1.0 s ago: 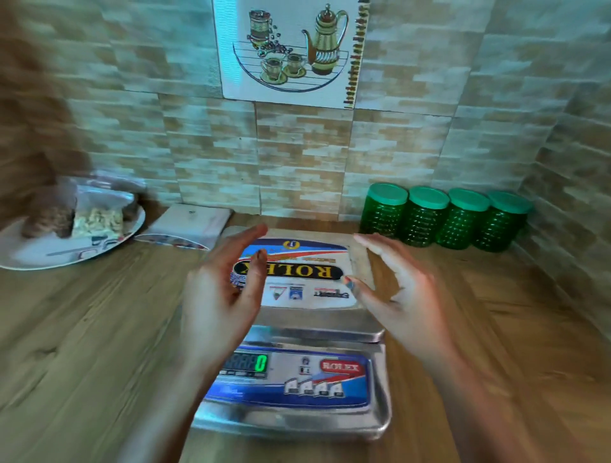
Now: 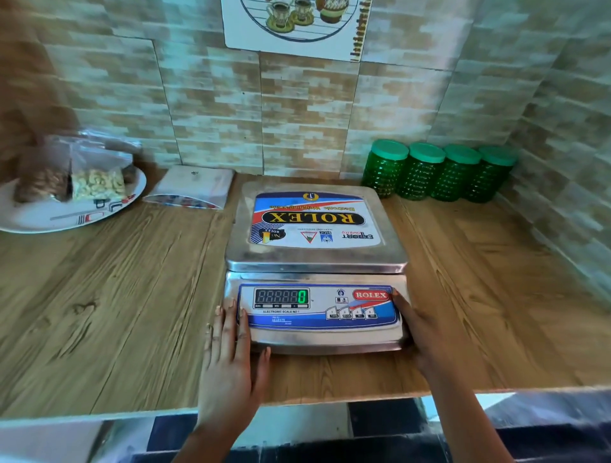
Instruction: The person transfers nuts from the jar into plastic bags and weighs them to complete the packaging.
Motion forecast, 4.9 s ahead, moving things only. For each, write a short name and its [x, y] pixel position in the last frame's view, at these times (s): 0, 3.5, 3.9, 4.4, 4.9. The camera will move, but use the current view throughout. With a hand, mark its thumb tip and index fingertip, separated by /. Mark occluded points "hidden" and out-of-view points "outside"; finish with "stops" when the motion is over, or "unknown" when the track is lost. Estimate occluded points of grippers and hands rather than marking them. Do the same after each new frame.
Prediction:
steel Rolex digital weighing scale: [316, 263] [314, 206] [312, 205] [315, 200] [316, 201]
left hand: [264, 344]/[241, 308] [247, 200]/[258, 204] [246, 198]/[256, 202] [249, 211]/[248, 205] [245, 218]/[239, 204]
right hand: [389, 292]/[379, 308] [362, 211]/[366, 202] [362, 207]/[362, 205] [342, 255]/[376, 210] [327, 236]/[361, 204]

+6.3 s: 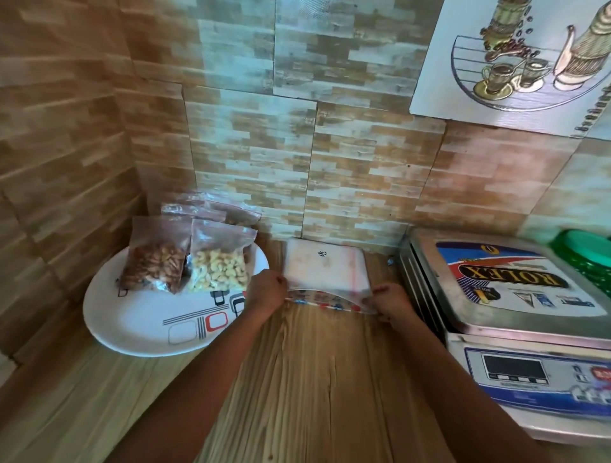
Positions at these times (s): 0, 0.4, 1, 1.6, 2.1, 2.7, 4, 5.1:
left hand: [282, 280]/[285, 288] [287, 304]/[288, 294] [279, 295]/[283, 292] [290, 299]/[284, 296] [288, 309]/[280, 297] [291, 289]/[290, 268] [286, 286]/[300, 277] [289, 286]/[308, 277]
right hand: [356, 303]/[366, 294] [372, 315]/[369, 305] [376, 304]/[369, 298] [366, 304]/[371, 304] [369, 308]/[373, 307] [369, 309]/[372, 299] [352, 284]/[352, 269] [365, 284]/[356, 281]

